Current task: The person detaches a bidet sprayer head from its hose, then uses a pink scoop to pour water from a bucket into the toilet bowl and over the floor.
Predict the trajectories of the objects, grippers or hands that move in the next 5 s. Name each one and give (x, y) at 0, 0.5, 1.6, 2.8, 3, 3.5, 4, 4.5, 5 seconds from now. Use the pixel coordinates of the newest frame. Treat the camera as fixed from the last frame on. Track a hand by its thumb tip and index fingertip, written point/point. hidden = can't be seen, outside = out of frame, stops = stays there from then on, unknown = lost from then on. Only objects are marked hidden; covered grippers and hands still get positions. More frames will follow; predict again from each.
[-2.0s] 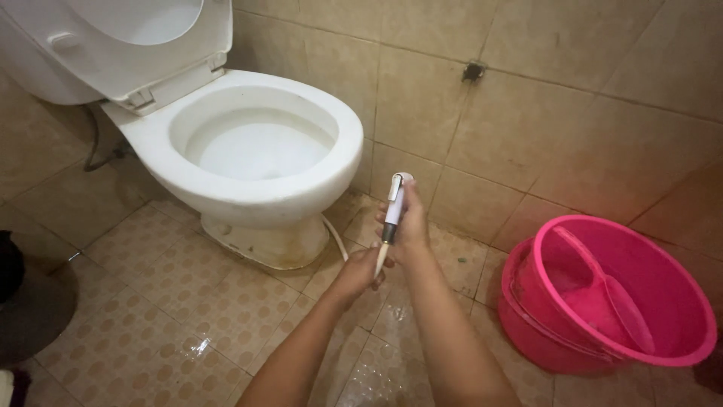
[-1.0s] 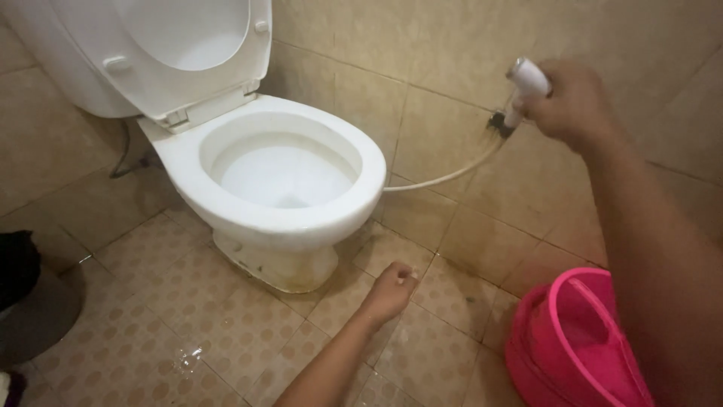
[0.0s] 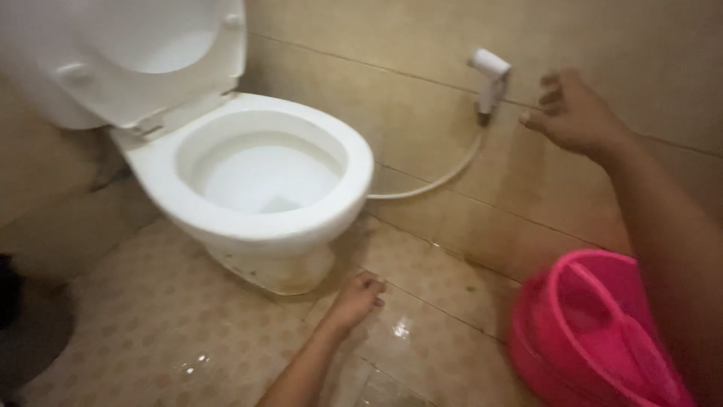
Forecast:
pink plastic water scoop: (619, 345) (619, 345) (587, 334) (468, 211) (468, 212) (486, 200) (493, 221) (533, 213) (632, 327)
left hand: (382, 282)/(384, 286) (378, 297)/(383, 303) (376, 305)/(379, 310) (324, 293)/(329, 297) (320, 287)/(321, 292) (317, 273)/(322, 277) (320, 275)/(325, 279) (326, 285)/(331, 286) (336, 292)/(339, 296)
right hand: (527, 123)/(544, 91) (604, 294)/(611, 300) (583, 352)/(581, 353) (478, 193)/(478, 192) (475, 200)/(475, 201) (482, 218)/(496, 222) (473, 258)/(491, 255) (554, 284)/(562, 274) (631, 363)/(644, 363)

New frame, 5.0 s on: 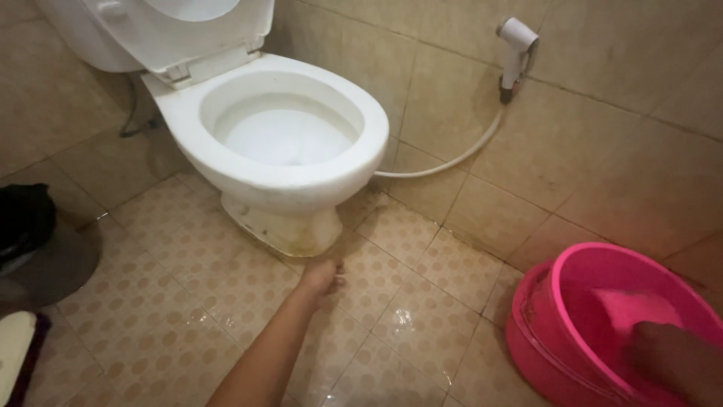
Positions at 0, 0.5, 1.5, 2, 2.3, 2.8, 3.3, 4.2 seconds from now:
pink plastic water scoop: (635, 313) (580, 308) (481, 220) (449, 223) (459, 213) (480, 185) (543, 168) (602, 318)
left hand: (340, 261)/(343, 265) (336, 250)/(338, 256) (382, 215)/(389, 220) (406, 221)/(412, 226) (404, 225)/(406, 232) (423, 220)/(420, 221) (444, 222)/(439, 226) (519, 256)/(516, 262)
right hand: (629, 351)/(642, 352) (591, 322)/(587, 334) (504, 258)/(506, 262) (458, 243)/(464, 256) (456, 239)/(466, 244) (472, 229)/(480, 224) (534, 248)/(547, 231) (591, 355)/(589, 348)

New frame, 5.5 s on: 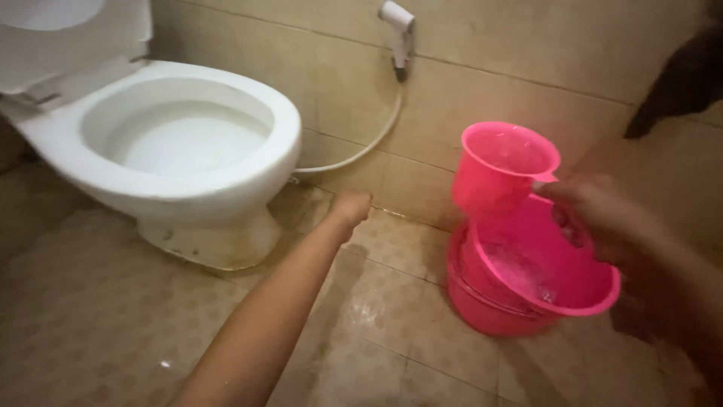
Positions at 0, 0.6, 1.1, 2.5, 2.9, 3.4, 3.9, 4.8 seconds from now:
pink plastic water scoop: (504, 168) (316, 196) (121, 184) hidden hidden outside outside outside
left hand: (368, 200)/(369, 208) (258, 214)/(264, 219) (82, 190)/(91, 198) unknown
right hand: (542, 189)/(553, 208) (359, 204)/(378, 214) (189, 176)/(220, 182) unknown

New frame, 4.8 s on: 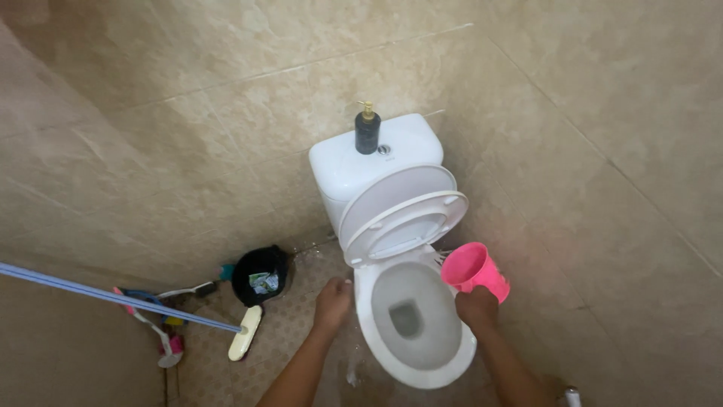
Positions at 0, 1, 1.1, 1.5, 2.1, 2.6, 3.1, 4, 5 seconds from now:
pink plastic water scoop: (474, 272) (508, 362) (504, 367) (462, 382) (409, 342) outside outside outside outside
left hand: (346, 283)/(346, 283) (372, 333)/(369, 328) (365, 337)/(363, 332) (318, 353)/(322, 348) (296, 351)/(300, 350) (375, 395)/(372, 389) outside outside outside
right hand: (465, 295)/(470, 296) (482, 376)/(494, 390) (481, 391)/(488, 392) outside (387, 400)/(391, 388) outside outside outside outside

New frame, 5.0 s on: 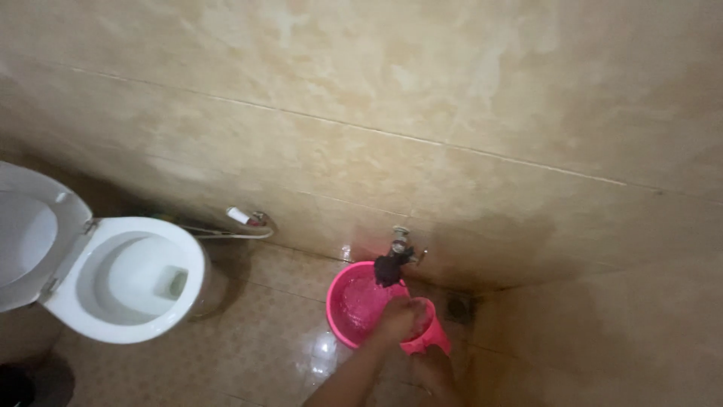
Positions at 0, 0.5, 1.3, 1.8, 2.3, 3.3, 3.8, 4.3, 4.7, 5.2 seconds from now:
pink plastic water scoop: (425, 327) (405, 300) (402, 305) (413, 304) (405, 310) (347, 271) (352, 257) (341, 251) (382, 285) (416, 298)
left hand: (421, 303)/(422, 310) (318, 333)/(325, 334) (306, 319)/(310, 319) (333, 319)/(330, 311) (336, 320)/(332, 312) (272, 328)/(272, 320) (237, 346)/(239, 340) (251, 333)/(249, 324) (280, 327)/(278, 319) (311, 331)/(308, 324)
right hand: (417, 346)/(422, 350) (411, 323)/(409, 329) (407, 322)/(415, 326) (401, 333)/(409, 329) (394, 332)/(402, 332) (356, 295)/(358, 310) (351, 288)/(358, 289) (342, 305)/(341, 297) (376, 330)/(387, 321) (417, 325)/(422, 322)

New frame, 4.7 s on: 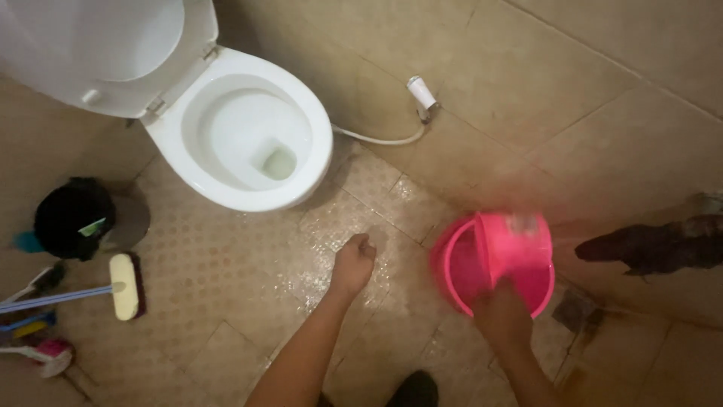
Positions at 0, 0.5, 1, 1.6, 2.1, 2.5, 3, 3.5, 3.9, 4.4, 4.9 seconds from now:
pink plastic water scoop: (512, 245) (496, 271) (487, 275) (484, 260) (397, 204) (218, 159) outside outside outside outside outside
left hand: (372, 244)/(366, 233) (385, 260)/(380, 251) (386, 265)/(381, 255) (372, 262)/(368, 254) (273, 244)/(270, 235) (94, 249)/(89, 238) outside outside outside outside outside
right hand: (484, 294)/(498, 288) (486, 299)/(492, 298) (473, 299)/(479, 298) (494, 312)/(501, 314) (426, 263)/(432, 259) (266, 220)/(273, 216) (11, 207)/(61, 218) outside outside outside outside

